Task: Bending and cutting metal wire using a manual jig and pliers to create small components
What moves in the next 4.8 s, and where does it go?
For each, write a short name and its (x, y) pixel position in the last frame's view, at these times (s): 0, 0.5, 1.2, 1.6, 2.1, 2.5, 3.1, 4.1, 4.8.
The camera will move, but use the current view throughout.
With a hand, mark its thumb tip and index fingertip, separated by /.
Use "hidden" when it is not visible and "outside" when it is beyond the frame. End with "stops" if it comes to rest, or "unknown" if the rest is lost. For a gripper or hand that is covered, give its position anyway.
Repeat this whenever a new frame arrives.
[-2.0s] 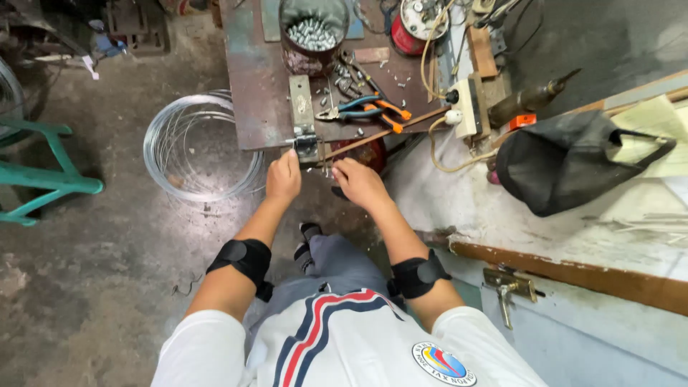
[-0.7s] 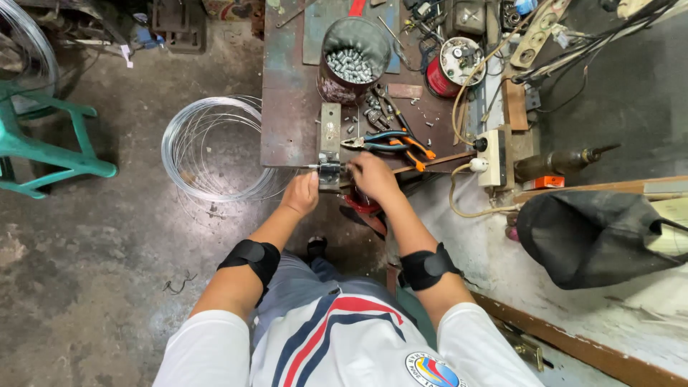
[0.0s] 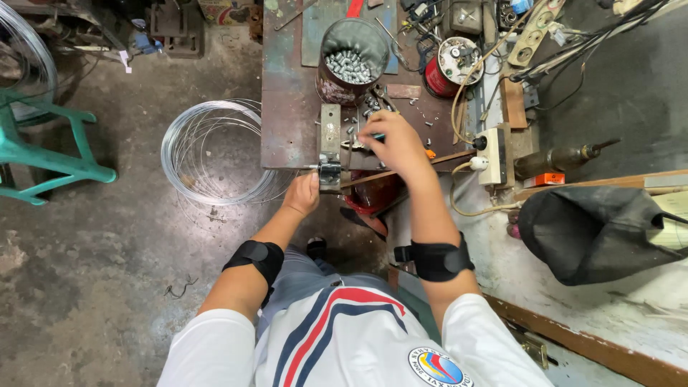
metal crank handle of the winding jig: (350, 153) (350, 187) (349, 187) (350, 157) (352, 170) (349, 162) (350, 152) (349, 176) (348, 156)
right hand: (358, 144)/(358, 139) (361, 206)/(358, 199) (363, 203)/(358, 196) (361, 148)/(354, 139) (366, 177)/(363, 170) (357, 174)/(350, 160) (363, 137)/(363, 131) (354, 191)/(353, 181) (355, 154)/(349, 148)

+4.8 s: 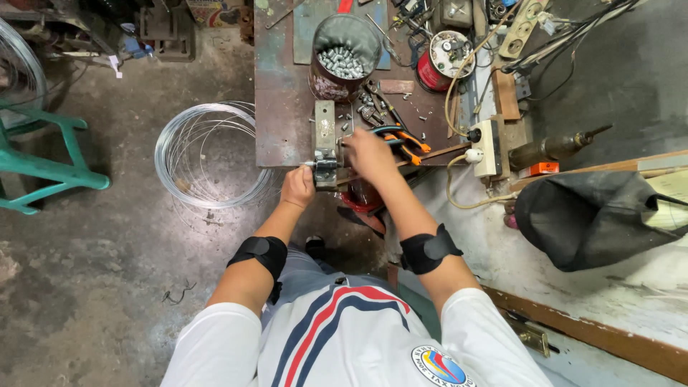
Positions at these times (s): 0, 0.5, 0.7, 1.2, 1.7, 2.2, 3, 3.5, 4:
metal crank handle of the winding jig: (343, 153) (347, 168) (342, 147) (344, 169) (346, 172) (347, 144) (343, 139) (342, 164) (343, 179)
left hand: (309, 167)/(310, 174) (308, 167)/(313, 170) (307, 168)/(313, 171) (307, 166)/(311, 167) (309, 161)/(311, 164) (314, 168)/(309, 162) (309, 151)/(304, 168) stops
right hand: (350, 150)/(344, 144) (360, 179)/(358, 174) (349, 134)/(349, 125) (353, 177)/(349, 173) (355, 185)/(353, 181) (358, 136)/(358, 129) (354, 129)/(357, 130) (345, 169)/(347, 168) (353, 204)/(364, 204)

